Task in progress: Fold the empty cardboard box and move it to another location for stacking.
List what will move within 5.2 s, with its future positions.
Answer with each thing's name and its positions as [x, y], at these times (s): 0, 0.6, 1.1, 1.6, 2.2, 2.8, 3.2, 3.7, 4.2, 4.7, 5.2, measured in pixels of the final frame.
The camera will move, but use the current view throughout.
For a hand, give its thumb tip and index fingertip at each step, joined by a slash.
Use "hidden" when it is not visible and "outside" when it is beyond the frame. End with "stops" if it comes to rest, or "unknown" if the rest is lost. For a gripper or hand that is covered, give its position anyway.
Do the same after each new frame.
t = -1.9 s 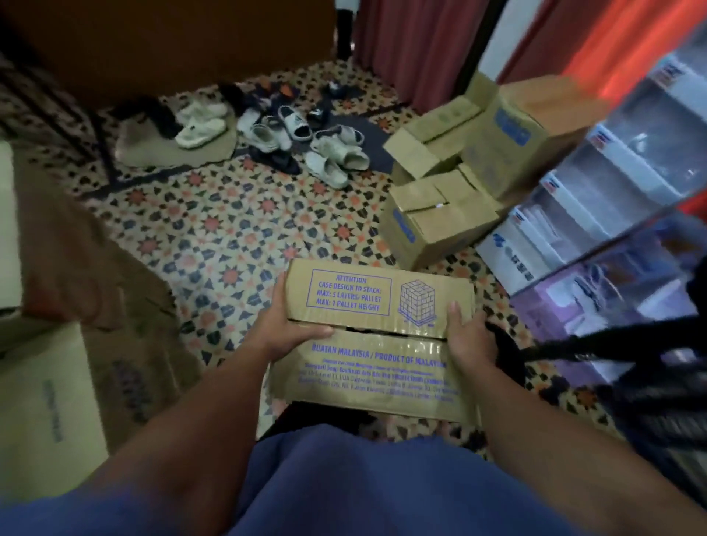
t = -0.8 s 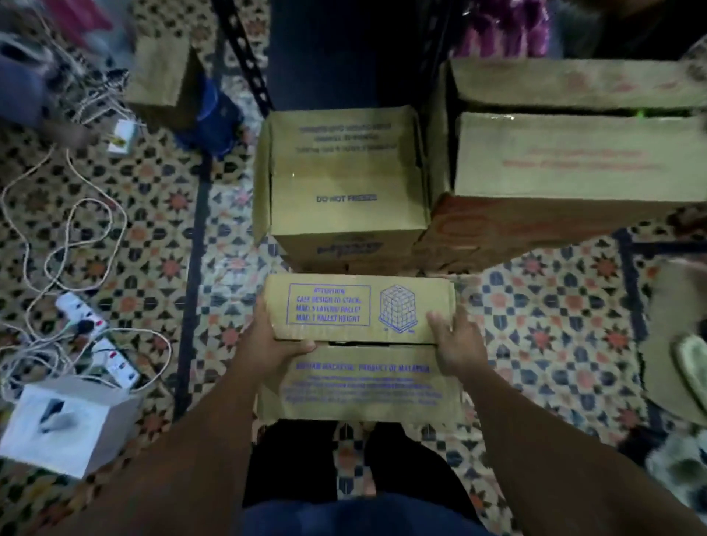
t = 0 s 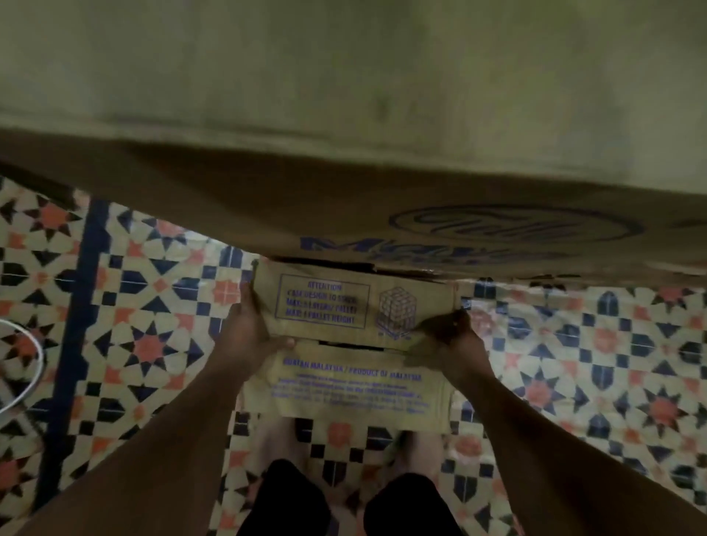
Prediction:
small cardboard box with stacking diagram: [351, 345] [356, 361] [347, 395] stops
cardboard box marked DO NOT FREEZE: [365, 138] [365, 138] [365, 138] [401, 130] [388, 154] [370, 201] [365, 208] [366, 233] [325, 307] [139, 340] [15, 227]
left hand: [298, 344]/[253, 282] [301, 389]/[235, 296] unknown
right hand: [415, 336]/[438, 318] [461, 397]/[486, 326] unknown

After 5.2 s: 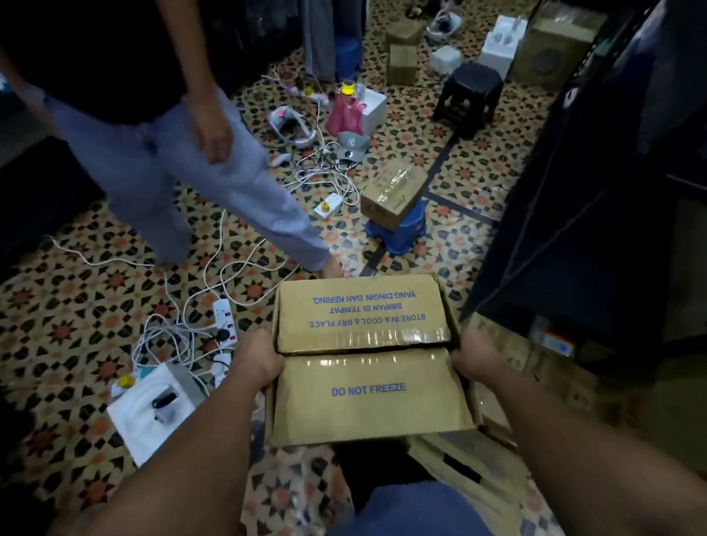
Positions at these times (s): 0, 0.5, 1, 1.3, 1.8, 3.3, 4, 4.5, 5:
cardboard box marked DO NOT FREEZE: [367, 357] [382, 246] [418, 181] [451, 185] [471, 183] [452, 222] [448, 224] [466, 229] [464, 231]
left hand: [271, 355]/[266, 355] [308, 233]/[310, 230] [376, 140]/[375, 144] [435, 139]/[436, 142] [476, 137]/[482, 138] [467, 198]/[466, 198] [461, 199]/[459, 199] [479, 204]/[477, 201] [483, 204]/[488, 207]
right hand: [459, 354]/[458, 352] [457, 272]/[456, 267] [465, 232]/[467, 233] [464, 240]/[463, 236] [464, 233]/[462, 229] [432, 244]/[433, 249] [432, 250]/[430, 254] [445, 260]/[444, 260] [451, 263]/[456, 268]

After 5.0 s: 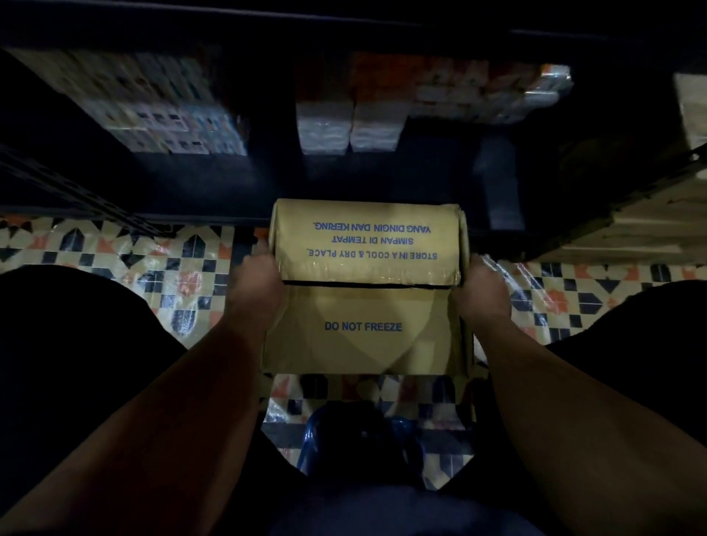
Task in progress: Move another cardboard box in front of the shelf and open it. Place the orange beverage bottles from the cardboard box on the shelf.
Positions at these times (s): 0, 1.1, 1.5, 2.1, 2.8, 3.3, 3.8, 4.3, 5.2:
cardboard box marked DO NOT FREEZE: [366, 287] [366, 300] [366, 294] [373, 126] stops
orange Oatside bottle: hidden [318, 291] [318, 291] [314, 283] [322, 287] [336, 261] [344, 244] hidden outside
orange Oatside bottle: hidden [371, 292] [371, 292] [372, 285] [379, 285] [395, 260] [402, 243] outside outside
left hand: [266, 270]/[264, 257] [310, 199]/[299, 152] [317, 246]/[318, 187] [335, 306]/[342, 269] [333, 310]/[325, 263] [359, 277]/[332, 238] [380, 262]/[352, 211] outside outside
right hand: [464, 285]/[464, 272] [400, 395]/[385, 276] [384, 376]/[353, 308] [373, 301]/[387, 265] [361, 298]/[380, 266] [369, 263]/[388, 246] [374, 258]/[410, 221] [424, 24]/outside outside

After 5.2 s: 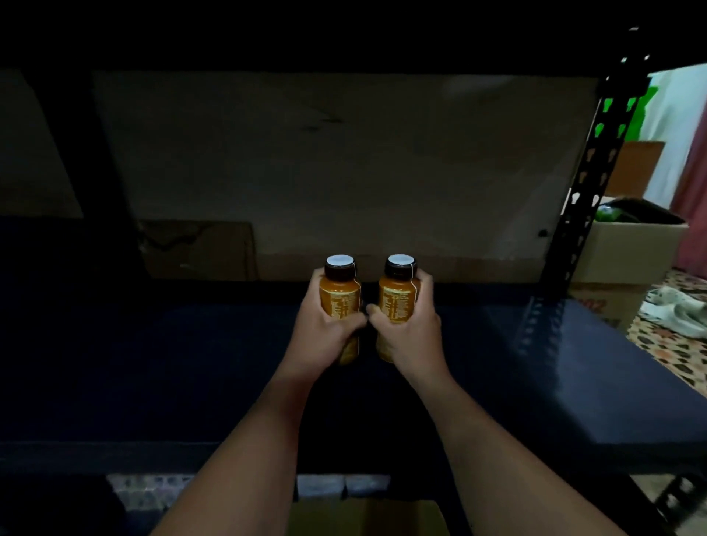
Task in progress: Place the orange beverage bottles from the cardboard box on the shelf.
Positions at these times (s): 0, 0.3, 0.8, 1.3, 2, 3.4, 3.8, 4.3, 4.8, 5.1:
orange Oatside bottle: [340, 309] [339, 303] [342, 303] [337, 300] [339, 295] [339, 295] [340, 295] [225, 297] [119, 293] [119, 288]
orange Oatside bottle: [398, 307] [396, 301] [395, 300] [396, 298] [394, 295] [389, 294] [390, 294] [297, 296] [179, 291] [168, 286]
left hand: [366, 318]/[350, 286] [368, 312]/[347, 273] [363, 320]/[341, 278] [344, 318]/[317, 267] [359, 311]/[321, 268] [360, 313]/[322, 269] [358, 314]/[322, 269] [227, 318]/[188, 271] [113, 314]/[69, 276] [111, 307]/[58, 270]
right hand: [368, 312]/[403, 269] [365, 301]/[401, 263] [381, 325]/[405, 270] [377, 328]/[403, 272] [371, 328]/[408, 272] [359, 328]/[402, 276] [364, 331]/[399, 275] [264, 341]/[298, 279] [141, 334]/[179, 274] [126, 330]/[166, 272]

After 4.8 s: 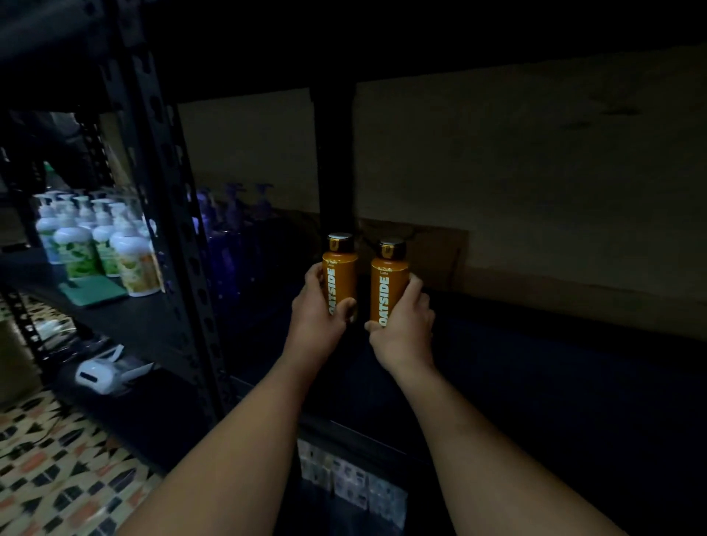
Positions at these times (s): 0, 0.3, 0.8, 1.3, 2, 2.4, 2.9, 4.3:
orange Oatside bottle: [339, 281] [337, 275] [334, 275] [334, 275] [324, 277] stops
orange Oatside bottle: [388, 288] [378, 281] [376, 280] [375, 280] [363, 282] stops
left hand: [351, 300]/[323, 260] [347, 293]/[315, 253] [347, 297]/[314, 255] [348, 297]/[303, 257] [470, 532]/outside outside outside outside
right hand: [368, 325]/[407, 273] [355, 317]/[395, 269] [359, 318]/[395, 269] [356, 320]/[397, 270] outside outside outside outside

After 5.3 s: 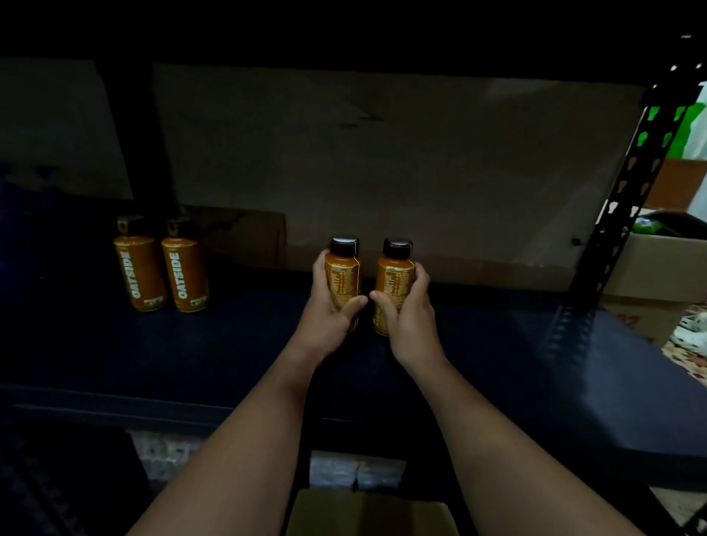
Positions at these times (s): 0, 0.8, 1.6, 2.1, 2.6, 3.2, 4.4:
orange Oatside bottle: [342, 284] [346, 283] [344, 284] [345, 283] [346, 283] [343, 282] [229, 268]
orange Oatside bottle: [394, 286] [396, 285] [397, 286] [395, 288] [400, 289] [390, 286] [273, 270]
left hand: [364, 300]/[327, 247] [368, 312]/[335, 256] [369, 305]/[328, 260] [366, 305]/[329, 257] [365, 305]/[329, 258] [359, 302]/[327, 258] [243, 287]/[211, 268]
right hand: [373, 291]/[414, 258] [373, 319]/[413, 264] [374, 326]/[415, 263] [371, 329]/[400, 275] [371, 322]/[410, 265] [366, 320]/[403, 269] [250, 303]/[297, 253]

